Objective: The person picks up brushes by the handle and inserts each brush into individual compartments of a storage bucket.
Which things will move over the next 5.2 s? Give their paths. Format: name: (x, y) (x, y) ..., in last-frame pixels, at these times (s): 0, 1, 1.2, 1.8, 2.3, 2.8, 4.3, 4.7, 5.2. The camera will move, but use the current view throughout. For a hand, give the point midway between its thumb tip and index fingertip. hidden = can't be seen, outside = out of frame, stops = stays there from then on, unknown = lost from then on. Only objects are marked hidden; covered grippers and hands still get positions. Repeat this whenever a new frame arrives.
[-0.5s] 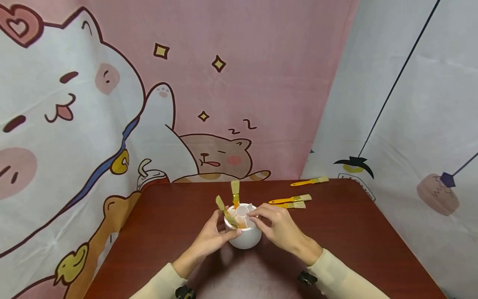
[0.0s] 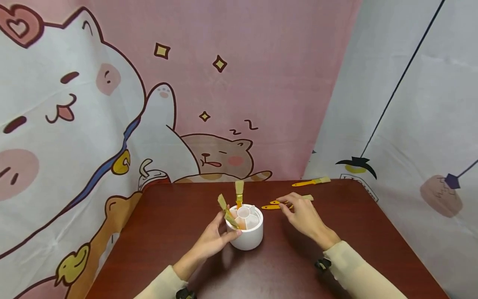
orange-handled brush: (279, 207) (282, 209) (285, 215) (300, 221) (303, 219) (300, 214) (289, 210) (284, 208) (275, 206)
right hand: (284, 204) (291, 210) (293, 213) (302, 216) (305, 217) (305, 215) (294, 210) (289, 209) (279, 207)

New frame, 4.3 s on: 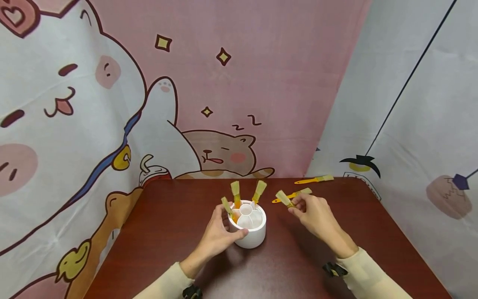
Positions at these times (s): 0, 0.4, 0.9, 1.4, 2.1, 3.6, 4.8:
orange-handled brush: (294, 209) (289, 207) (280, 205) (267, 204) (250, 211) (249, 227) (237, 224)
right hand: (297, 209) (292, 208) (283, 206) (271, 205) (252, 208) (252, 227) (269, 214)

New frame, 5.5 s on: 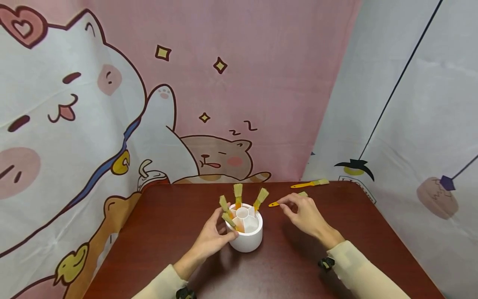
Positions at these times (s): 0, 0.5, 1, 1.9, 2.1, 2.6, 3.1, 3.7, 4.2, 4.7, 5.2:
orange-handled brush: (286, 200) (287, 200) (287, 200) (289, 205) (290, 206) (296, 210) (296, 210) (298, 209) (299, 207) (301, 206) (301, 204)
right hand: (285, 206) (292, 204) (290, 205) (290, 212) (291, 214) (297, 217) (301, 207) (302, 205) (303, 205) stops

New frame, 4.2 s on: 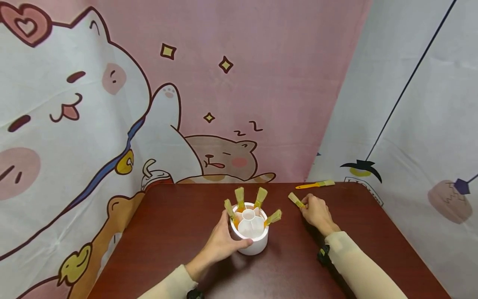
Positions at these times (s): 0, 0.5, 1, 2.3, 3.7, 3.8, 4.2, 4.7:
orange-handled brush: (305, 209) (307, 208) (307, 206) (299, 205) (258, 211) (255, 214) (247, 221) (243, 231)
right hand: (308, 207) (311, 206) (312, 205) (302, 199) (265, 213) (261, 215) (251, 222) (247, 234)

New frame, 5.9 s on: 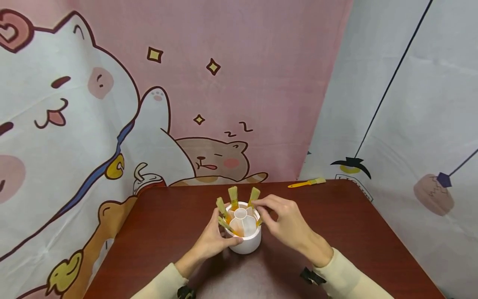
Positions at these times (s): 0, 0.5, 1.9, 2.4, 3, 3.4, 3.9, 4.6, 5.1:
orange-handled brush: (307, 183) (307, 183) (306, 183) (307, 186) (301, 201) (298, 209) (296, 212) stops
right hand: (261, 208) (291, 189) (302, 190) (302, 194) (303, 207) (305, 217) (299, 211) (297, 209) (295, 206)

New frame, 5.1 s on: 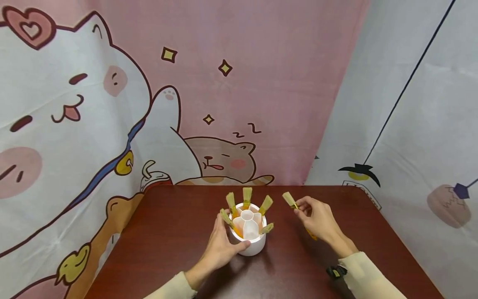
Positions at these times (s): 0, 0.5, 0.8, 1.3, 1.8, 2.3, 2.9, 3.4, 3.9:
orange-handled brush: (300, 213) (287, 215) (281, 213) (262, 216) (251, 228) (249, 234) (249, 236) (244, 236) (243, 235)
right hand: (302, 209) (291, 211) (284, 212) (269, 217) (258, 229) (257, 237) (259, 240) (256, 237) (259, 231)

